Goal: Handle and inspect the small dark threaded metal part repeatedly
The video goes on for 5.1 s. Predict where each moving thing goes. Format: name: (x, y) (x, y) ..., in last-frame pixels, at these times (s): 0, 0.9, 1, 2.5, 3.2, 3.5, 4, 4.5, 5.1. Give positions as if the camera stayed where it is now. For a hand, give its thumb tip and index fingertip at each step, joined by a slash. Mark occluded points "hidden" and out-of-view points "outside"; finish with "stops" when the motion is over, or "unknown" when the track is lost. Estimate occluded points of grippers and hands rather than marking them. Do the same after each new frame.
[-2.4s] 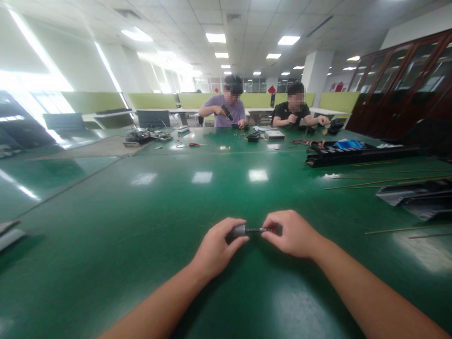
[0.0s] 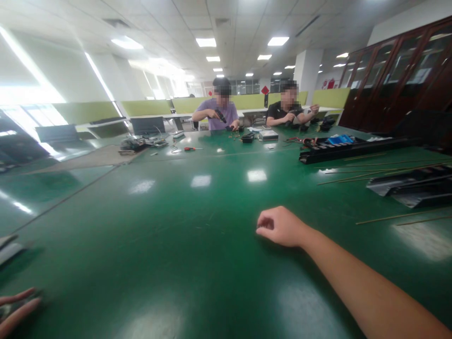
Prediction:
grey and black cylindrical part with shaft: hidden hidden hidden hidden hidden (160, 225) (224, 224) (235, 229) (237, 232)
right hand: (258, 232)/(259, 231) (248, 233)/(250, 231) (247, 238)/(248, 232) (233, 242)/(237, 247) (240, 224)/(244, 237) (244, 223)/(246, 228) (248, 236)/(242, 217) (249, 239)/(241, 224) (248, 240)/(241, 225)

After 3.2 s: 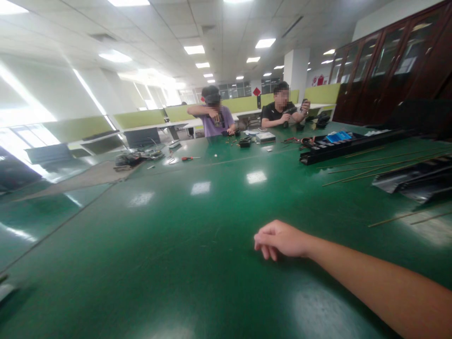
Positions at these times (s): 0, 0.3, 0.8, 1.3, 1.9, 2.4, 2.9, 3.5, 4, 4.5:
grey and black cylindrical part with shaft: hidden (166, 249) (233, 239) (246, 244) stops
right hand: (251, 239)/(257, 252) (255, 237)/(257, 241) (260, 249)/(251, 229) (262, 254)/(252, 237) (260, 255)/(251, 238) (259, 254)/(254, 245) (259, 253)/(254, 245) stops

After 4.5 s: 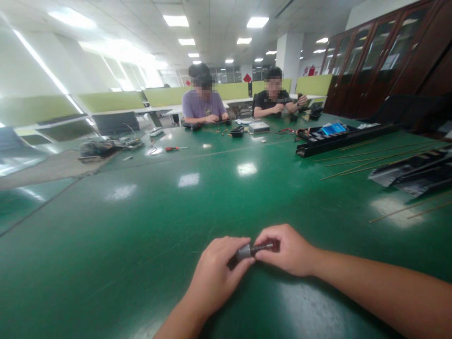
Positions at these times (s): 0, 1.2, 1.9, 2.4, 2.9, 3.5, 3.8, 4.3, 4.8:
grey and black cylindrical part with shaft: (245, 251) (245, 250) (244, 250) (244, 250) (243, 250) (242, 249) (241, 249) (239, 247) (238, 245)
left hand: (250, 260)/(252, 243) (248, 259)/(250, 243) (248, 258)/(250, 242) (247, 258)/(249, 242) (246, 258)/(248, 241) (245, 256)/(247, 240) (244, 256)/(246, 240) (242, 255)/(245, 239) (239, 254)/(243, 238)
right hand: (258, 257)/(256, 255) (257, 255)/(258, 253) (257, 254)/(259, 252) (258, 253)/(260, 252) (259, 252)/(261, 252) (260, 251)/(261, 250) stops

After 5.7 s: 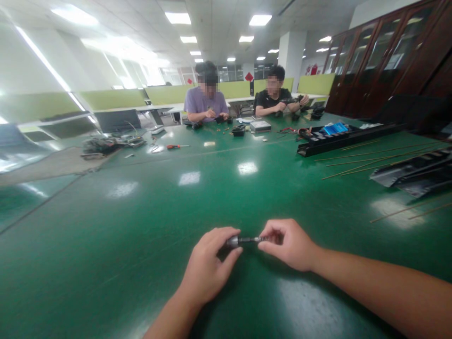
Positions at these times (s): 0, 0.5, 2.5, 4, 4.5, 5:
grey and black cylindrical part with shaft: (234, 242) (227, 236) hidden hidden hidden hidden
small dark threaded metal coil: (266, 239) (265, 240) (253, 264) hidden hidden hidden
left hand: (237, 249)/(240, 234) (231, 242)/(231, 227) (241, 280)/(236, 231) unknown
right hand: (259, 246)/(263, 246) (259, 246)/(262, 245) (255, 273)/(250, 272) (253, 274)/(252, 275) (253, 275)/(251, 275) (256, 275)/(254, 269)

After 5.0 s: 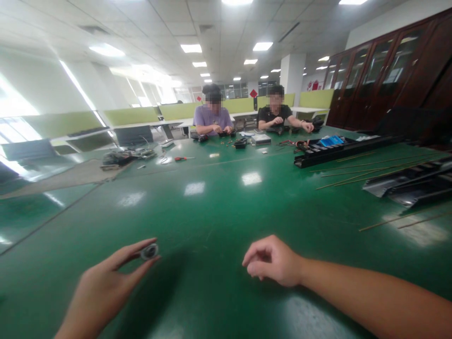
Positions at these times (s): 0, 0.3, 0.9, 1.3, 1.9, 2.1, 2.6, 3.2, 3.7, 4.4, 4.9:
grey and black cylindrical part with shaft: (149, 251) (225, 246) (227, 264) (230, 262) stops
left hand: (170, 257)/(166, 241) (229, 252)/(235, 239) (230, 267)/(236, 255) (233, 270)/(235, 246) (235, 272)/(237, 252) (236, 273)/(239, 254) (236, 272)/(238, 254) (236, 272)/(239, 255) (235, 271)/(238, 255) (235, 271)/(237, 257) (234, 270)/(237, 260)
right hand: (245, 274)/(245, 270) (248, 263)/(244, 246) (249, 271)/(241, 250) (248, 273)/(241, 256) (249, 270)/(242, 263) (248, 269)/(242, 264) (244, 265)/(242, 267) (244, 270)/(240, 267) stops

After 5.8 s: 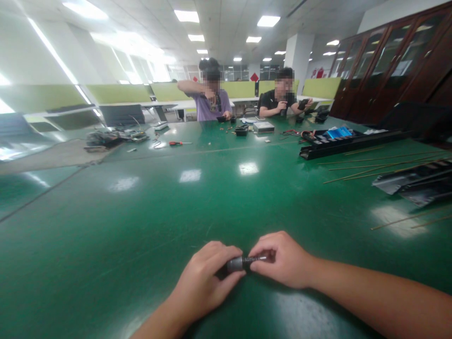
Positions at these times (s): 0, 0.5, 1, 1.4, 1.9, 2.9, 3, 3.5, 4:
grey and black cylindrical part with shaft: (236, 264) (236, 263) (235, 262) (235, 263) (234, 262) (229, 259) (229, 259) (226, 258) (226, 256)
left hand: (240, 270)/(244, 257) (240, 269)/(244, 257) (239, 269)/(243, 257) (239, 268)/(243, 256) (237, 268)/(242, 256) (232, 264)/(236, 252) (231, 264)/(235, 252) (229, 262)/(232, 250) (228, 261)/(230, 248)
right hand: (252, 268)/(250, 266) (253, 268)/(250, 265) (251, 267)/(250, 265) (253, 267)/(251, 264) (253, 266)/(252, 264) (253, 261)/(254, 260) (253, 261)/(254, 260) (254, 259)/(255, 258) (256, 255)/(256, 255)

